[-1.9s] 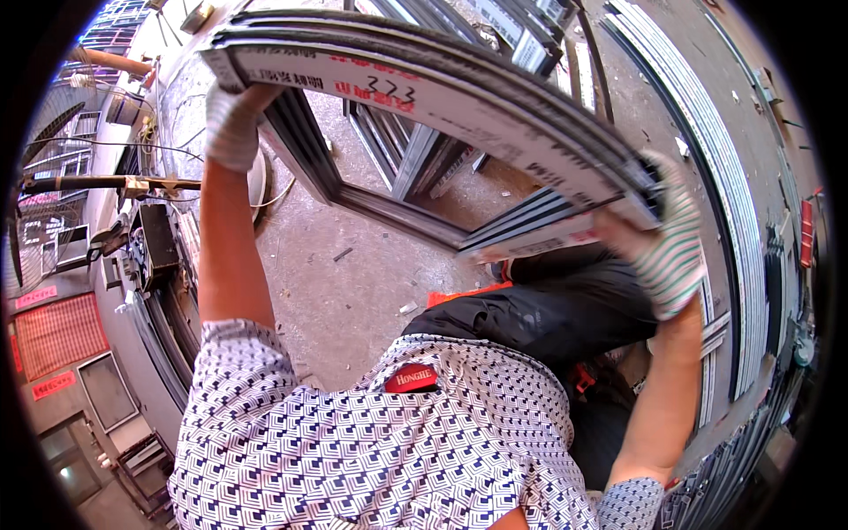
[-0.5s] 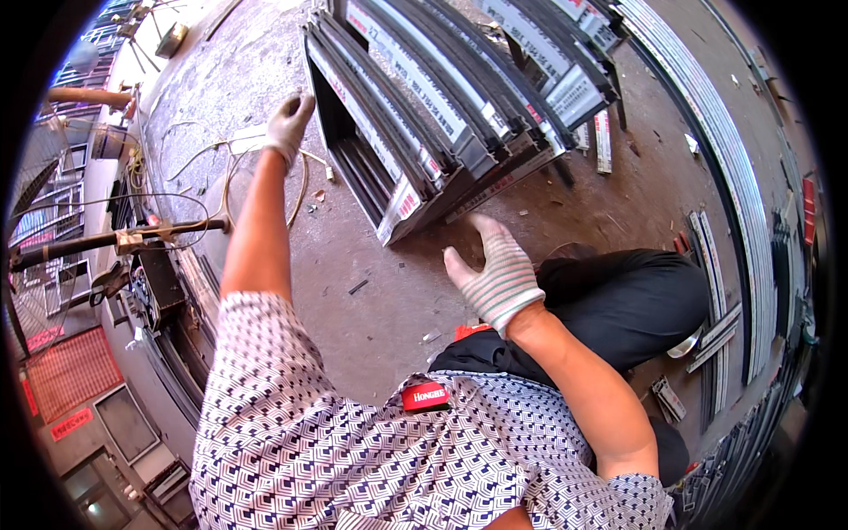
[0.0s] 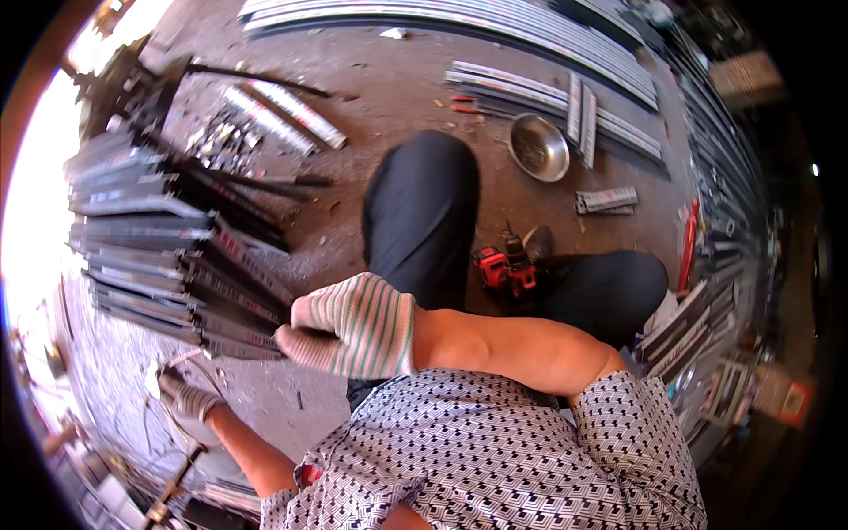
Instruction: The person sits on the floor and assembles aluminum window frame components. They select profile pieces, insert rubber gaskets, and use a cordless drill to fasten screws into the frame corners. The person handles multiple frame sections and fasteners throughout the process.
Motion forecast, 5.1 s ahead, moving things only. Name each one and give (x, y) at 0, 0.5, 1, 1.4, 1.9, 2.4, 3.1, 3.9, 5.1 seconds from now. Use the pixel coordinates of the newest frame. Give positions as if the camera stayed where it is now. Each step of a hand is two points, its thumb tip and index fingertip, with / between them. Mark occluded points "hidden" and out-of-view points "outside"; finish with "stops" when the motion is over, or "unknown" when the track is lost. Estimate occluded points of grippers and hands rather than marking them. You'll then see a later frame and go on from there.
short aluminum profile marked 36: (606, 197) (606, 197) (606, 197) (606, 197) (606, 197) (607, 194) (588, 216) (594, 206) (577, 100)
short aluminum profiles with printed film: (610, 209) (610, 209) (610, 209) (610, 209) (610, 209) (612, 205) (590, 230) (575, 225) (575, 225)
left hand: (159, 378)/(159, 371) (117, 200)/(114, 159) (564, 119)/(575, 115) (544, 182)/(547, 169) (508, 163)/(505, 147) (501, 169)/(503, 150) (521, 171)/(523, 150) (527, 156)/(526, 142) (566, 114)/(550, 130)
right hand: (288, 338)/(310, 336) (687, 394)/(673, 407) (628, 217)/(623, 242) (563, 216)/(561, 223) (568, 215)/(567, 225) (571, 196)/(587, 222) (544, 232)/(558, 250) (556, 210)/(558, 235) (568, 149)/(553, 157)

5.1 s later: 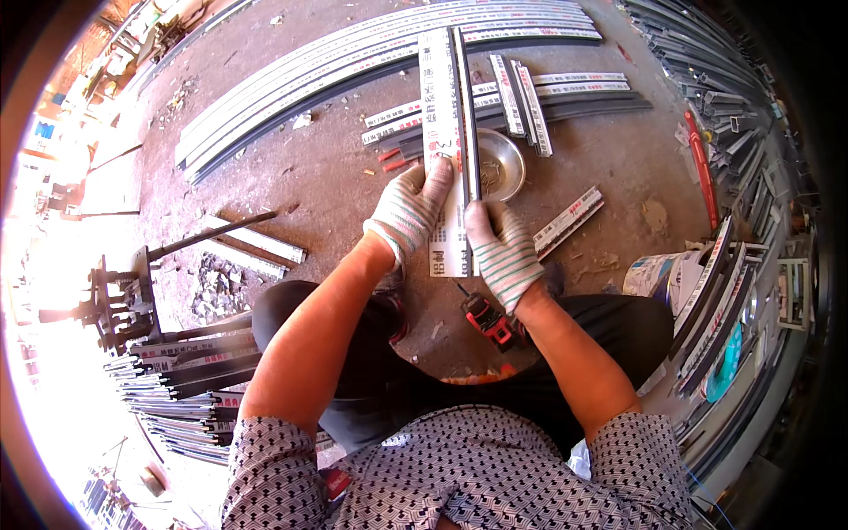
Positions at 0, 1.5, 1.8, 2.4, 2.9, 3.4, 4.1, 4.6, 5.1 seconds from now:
short aluminum profile marked 36: (440, 152) (437, 164) (454, 156) (445, 173) (420, 169) (440, 177) (401, 139) (433, 134) (418, 133)
short aluminum profile with printed film: (465, 146) (455, 157) (473, 151) (468, 165) (491, 173) (539, 158) (560, 223) stops
left hand: (451, 163)/(453, 180) (456, 187)/(429, 196) (449, 201)/(430, 204) (437, 180)/(436, 217) (407, 181)/(400, 211) (398, 183)/(398, 221) (354, 159)/(363, 201) (411, 143)/(440, 163) (466, 167)/(469, 179)
right hand: (469, 206)/(463, 218) (459, 212)/(461, 228) (464, 202)/(465, 223) (459, 210)/(449, 239) (521, 204)/(508, 222) (540, 198)/(521, 211) (549, 244)/(549, 256) (462, 209)/(460, 186) (515, 221)/(506, 197)

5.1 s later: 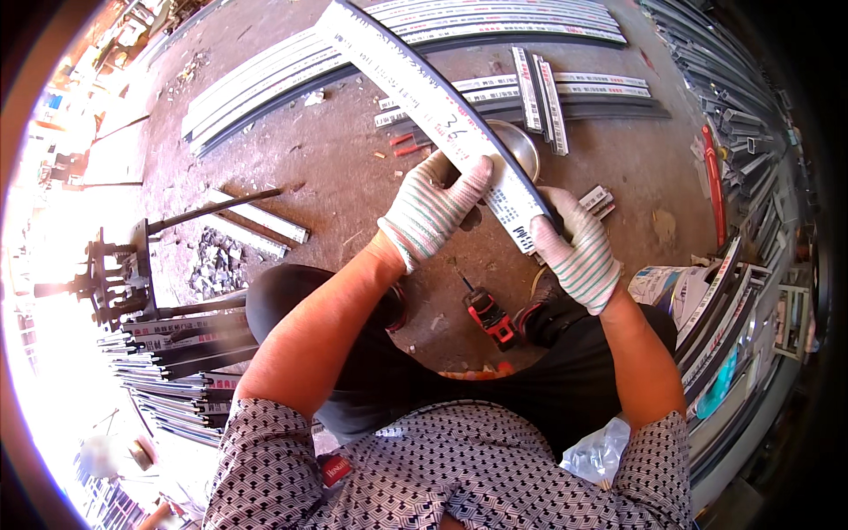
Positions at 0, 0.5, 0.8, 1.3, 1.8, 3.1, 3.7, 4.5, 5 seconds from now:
short aluminum profile marked 36: (444, 119) (491, 149) (471, 201) (448, 173) (404, 124) (429, 187) (446, 194) (437, 189) (423, 176)
metal roller with white wheel: hidden hidden hidden hidden hidden hidden hidden (659, 281) (548, 218)
left hand: (487, 160)/(487, 172) (478, 191)/(444, 127) (462, 214)/(472, 160) (441, 185)/(449, 139) (427, 160)/(420, 113) (445, 192)/(452, 132) (455, 184)/(469, 131) (417, 176)/(440, 135) (406, 178)/(421, 128)
right hand: (532, 221)/(524, 195) (565, 194)/(564, 177) (546, 221)/(551, 198) (680, 275)/(671, 266) (654, 441)/(644, 442) (583, 437)/(589, 442) (599, 441)/(599, 449) (653, 297)/(654, 245) (537, 236)/(548, 179)

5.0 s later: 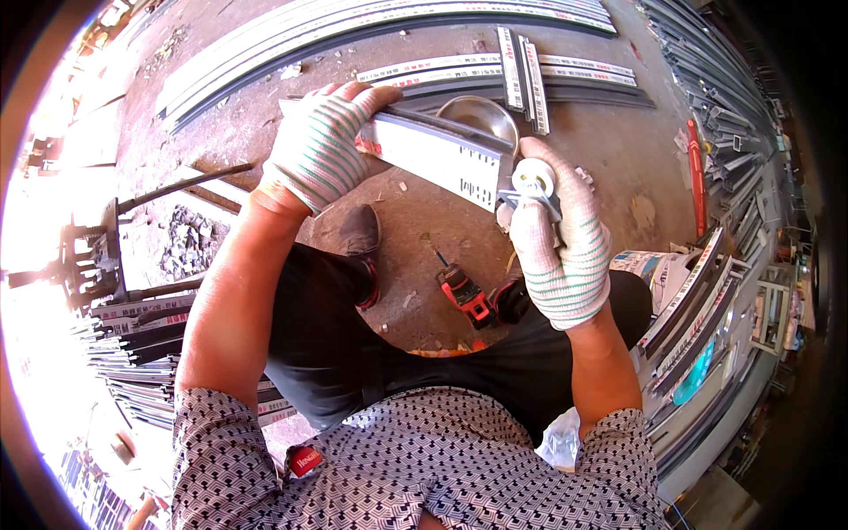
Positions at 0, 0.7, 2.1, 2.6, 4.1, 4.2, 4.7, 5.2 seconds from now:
short aluminum profile marked 36: (398, 143) (399, 148) (421, 155) (430, 125) (437, 175) (434, 175) (446, 179) (455, 180)
metal roller with white wheel: (531, 188) (512, 187) (518, 210) (539, 218) (530, 237) (529, 236) (553, 241) (564, 240)
left hand: (379, 146)/(397, 93) (380, 153)/(401, 98) (426, 153)/(443, 100) (408, 140)/(413, 93) (392, 158)/(401, 135) (394, 164)/(401, 145) (410, 163)/(409, 155) (425, 161)/(421, 155)
right hand: (519, 207)/(532, 147) (510, 203)/(515, 132) (494, 221)/(483, 172) (509, 236)/(511, 168) (503, 252)/(507, 191) (503, 254)/(508, 193) (527, 262)/(525, 198) (542, 260)/(535, 197)

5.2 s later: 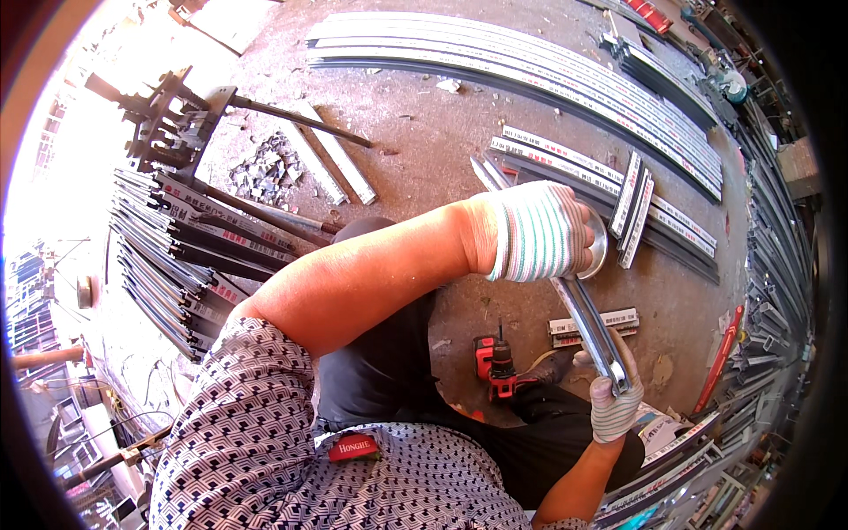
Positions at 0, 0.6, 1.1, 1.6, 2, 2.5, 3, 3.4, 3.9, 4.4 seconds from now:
short aluminum profile marked 36: (567, 285) (561, 287) (570, 284) (591, 289) (564, 238) (561, 241) (561, 246) (566, 250) (568, 253) (581, 263)
metal roller with white wheel: (617, 374) (610, 363) (579, 322) (593, 285) (570, 229) (568, 229) (567, 237) (573, 240) (577, 242) (599, 271)
small black plastic end cap: hidden hidden hidden hidden hidden hidden hidden hidden (588, 493) (667, 401)
left hand: (564, 263)/(564, 257) (564, 269)/(564, 251) (543, 274)/(605, 250) (560, 259)/(600, 237) (553, 238)/(592, 219) (552, 238)/(590, 222) (550, 247)/(587, 229) (553, 253)/(589, 232) (558, 253)/(590, 234) (565, 269)/(603, 245)
right hand: (600, 382)/(611, 329) (592, 365)/(602, 324) (574, 340)/(593, 299) (605, 347)/(614, 327) (618, 490)/(613, 485) (566, 460)/(565, 463) (555, 451)/(551, 456) (567, 471)/(558, 470) (593, 490)/(600, 487) (671, 405)/(681, 386)

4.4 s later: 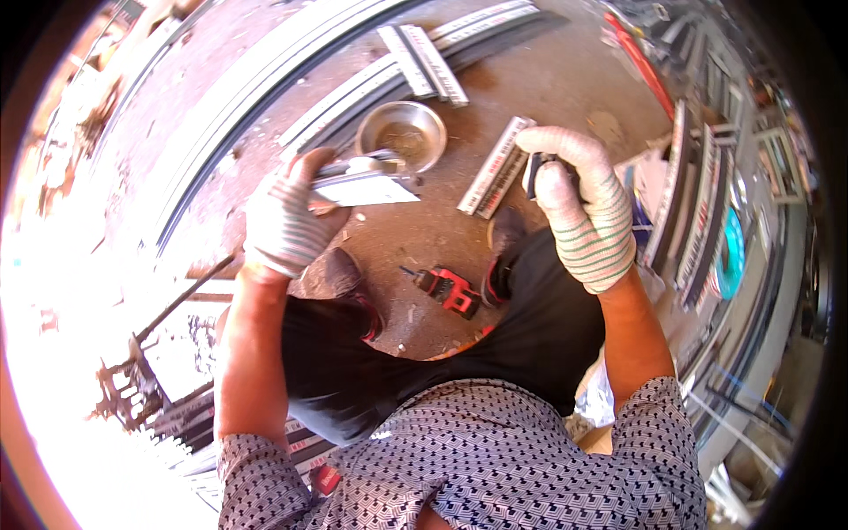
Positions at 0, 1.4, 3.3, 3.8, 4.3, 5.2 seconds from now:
short aluminum profile marked 36: (342, 183) (324, 202) (327, 199) (326, 201) (319, 204) (325, 196)
metal roller with white wheel: (363, 166) (361, 172) (390, 159) (389, 158) (376, 160) (361, 152)
small black plastic end cap: (535, 174) (390, 165) (407, 153) (404, 153) (402, 155) (386, 148)
left hand: (341, 200)/(331, 154) (327, 211)/(315, 163) (327, 211)/(317, 160) (328, 215)/(317, 162) (331, 214)/(317, 167) (345, 207)/(325, 163)
right hand: (546, 172)/(529, 143) (403, 184)/(381, 132) (415, 173)/(396, 129) (411, 175)/(392, 131) (407, 176)/(391, 134) (386, 173)/(373, 115)

